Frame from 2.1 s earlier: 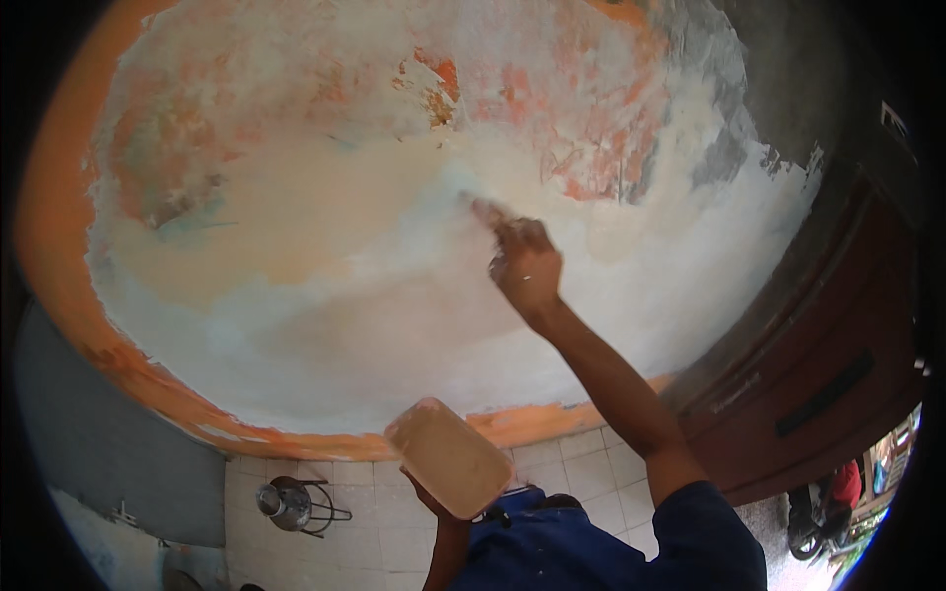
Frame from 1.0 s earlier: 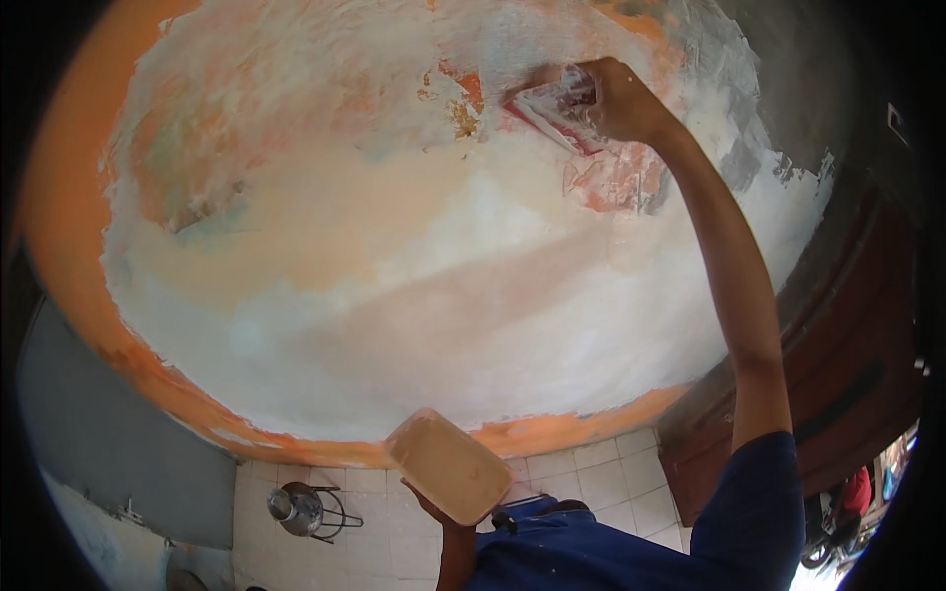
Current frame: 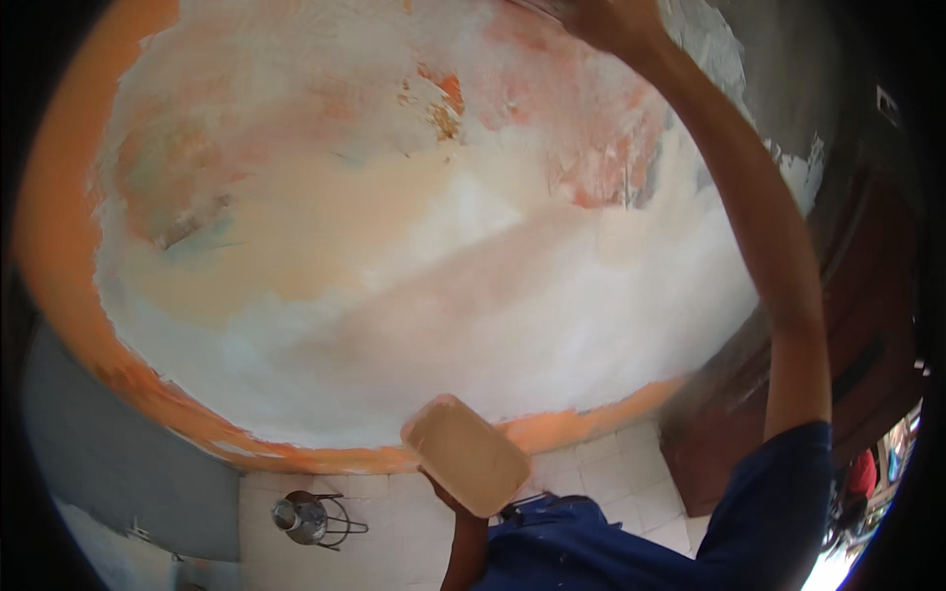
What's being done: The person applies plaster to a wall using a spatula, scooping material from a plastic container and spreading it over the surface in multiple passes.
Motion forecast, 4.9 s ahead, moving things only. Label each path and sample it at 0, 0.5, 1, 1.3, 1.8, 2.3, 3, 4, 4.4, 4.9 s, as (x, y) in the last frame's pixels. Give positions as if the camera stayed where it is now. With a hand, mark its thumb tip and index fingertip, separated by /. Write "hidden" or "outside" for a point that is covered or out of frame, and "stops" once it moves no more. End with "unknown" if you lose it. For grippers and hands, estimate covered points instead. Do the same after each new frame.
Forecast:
red plaster spatula: (540, 6) (549, 134) (592, 35) (555, 204) (526, 105) (518, 230) (499, 268) (553, 178) (532, 224) (516, 232)
pink plastic plaster container: (466, 455) (462, 467) (470, 471) (473, 471) (469, 471) (463, 466) (451, 475) stops
left hand: (425, 472)/(452, 435) (420, 481)/(448, 446) (424, 486)/(451, 452) (428, 485)/(456, 452) (423, 487)/(446, 453) (418, 479)/(445, 445) (406, 486)/(432, 447) (416, 483)/(443, 447) (411, 493)/(435, 454) (415, 489)/(434, 451)
right hand: outside (560, 173)/(539, 145) (608, 94)/(584, 69) (573, 238)/(554, 209) (537, 157)/(519, 115) (540, 262)/(520, 236) (519, 302)/(501, 266) (547, 232)/(539, 194) (553, 268)/(534, 239) (521, 274)/(508, 242)

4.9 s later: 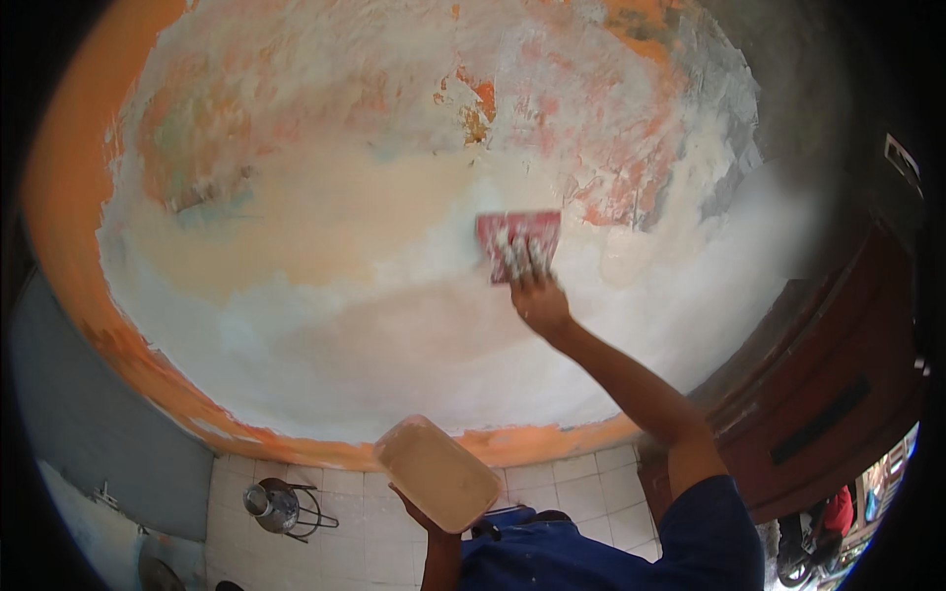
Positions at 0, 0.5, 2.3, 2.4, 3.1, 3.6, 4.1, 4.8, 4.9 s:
red plaster spatula: (519, 241) (565, 121) (541, 201) (551, 185) (551, 187) (520, 242) (525, 193) (532, 158) (504, 212)
right hand: (519, 282)/(511, 250) (555, 182)/(549, 140) (565, 231)/(546, 202) (572, 215)/(554, 185) (565, 220)/(548, 191) (536, 266)/(516, 233) (508, 238)/(508, 201) (513, 218)/(512, 182) (495, 255)/(492, 224)

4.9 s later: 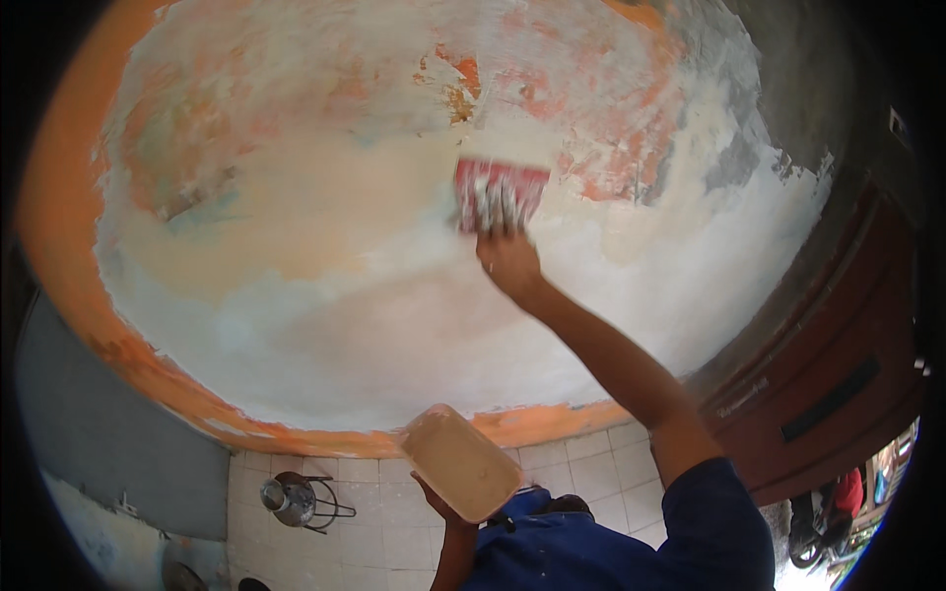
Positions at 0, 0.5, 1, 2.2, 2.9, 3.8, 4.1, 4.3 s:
red plaster spatula: (500, 192) (574, 142) (529, 254) (527, 254) (558, 237) (524, 229) (563, 108) (515, 164)
right hand: (492, 236)/(488, 205) (574, 196)/(565, 154) (532, 295)/(521, 263) (534, 289)/(522, 255) (568, 270)/(556, 241) (529, 266)/(517, 231) (563, 157)/(559, 111) (514, 209)/(504, 174)

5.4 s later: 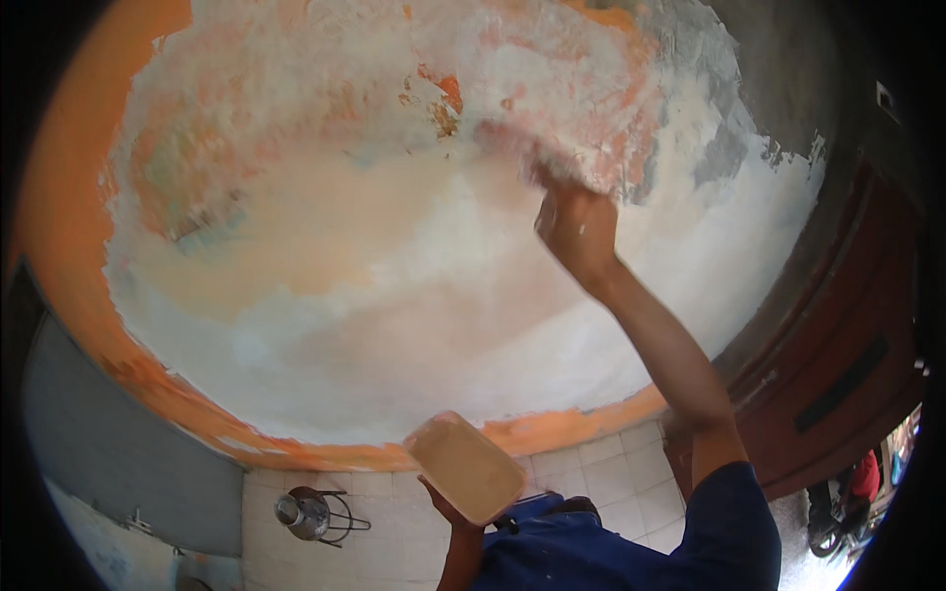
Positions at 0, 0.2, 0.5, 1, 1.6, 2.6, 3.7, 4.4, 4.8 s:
red plaster spatula: (544, 158) (531, 130) (504, 194) (551, 113) (535, 137) (570, 190) (602, 201) (600, 194) (583, 269)
pink plastic plaster container: (466, 468) (471, 462) (476, 458) (472, 465) (473, 465) (458, 468) hidden hidden (502, 461)
left hand: (439, 477)/(447, 443) (441, 470)/(457, 438) (457, 472)/(461, 436) (430, 477)/(460, 446) (442, 470)/(466, 441) (418, 480)/(443, 442) unknown
right hand: (545, 207)/(531, 179) (531, 182)/(522, 143) (486, 248)/(486, 221) (549, 177)/(538, 150) (532, 195)/(525, 150) (572, 235)/(562, 212) (602, 247)/(600, 208) (605, 250)/(594, 226) (599, 308)/(586, 282)

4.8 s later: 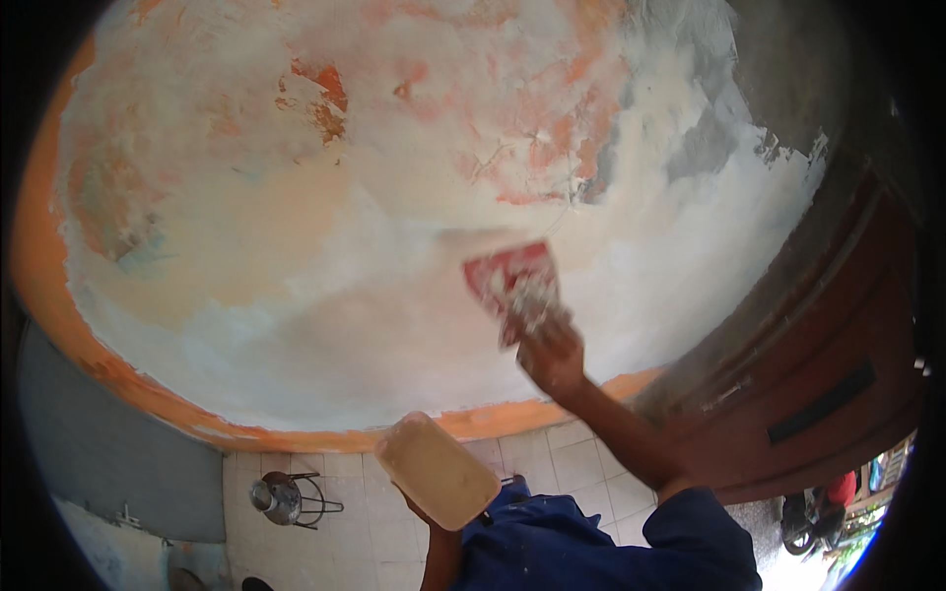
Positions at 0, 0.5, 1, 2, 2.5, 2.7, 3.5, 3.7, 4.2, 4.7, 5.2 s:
red plaster spatula: (513, 282) (543, 269) (503, 334) (550, 231) (591, 212) (523, 259) (481, 340) (530, 302) (586, 208) (500, 213) (573, 174)
pink plastic plaster container: (439, 471) (442, 477) (440, 479) (442, 476) (447, 474) (443, 474) (436, 483) (428, 487) hidden hidden hidden
right hand: (532, 327)/(514, 300) (550, 316)/(542, 285) (514, 359)/(503, 333) (545, 279)/(541, 243) (582, 260)/(582, 224) (523, 302)/(515, 267) (492, 359)/(479, 340) (537, 336)/(527, 317) (605, 231)/(606, 210) (487, 260)/(485, 225) (554, 241)/(544, 210)

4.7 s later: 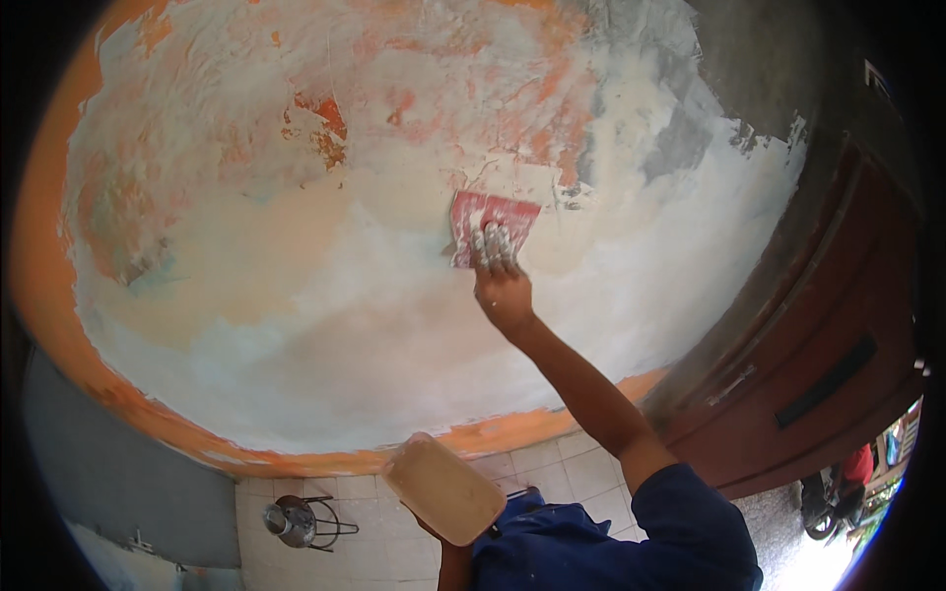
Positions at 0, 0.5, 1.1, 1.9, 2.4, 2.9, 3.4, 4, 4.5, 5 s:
red plaster spatula: (492, 226) (554, 183) (518, 404) (495, 476) (531, 455) (535, 462) (514, 452) (532, 462) (511, 453) (503, 450)
right hand: (483, 271)/(478, 237) (542, 247)/(530, 219) (540, 406)/(535, 395) (504, 485)/(499, 455) (541, 457)/(539, 424) (544, 462)/(542, 433) (525, 457)/(521, 419) (540, 457)/(538, 426) (524, 454)/(517, 421) (515, 454)/(512, 420)

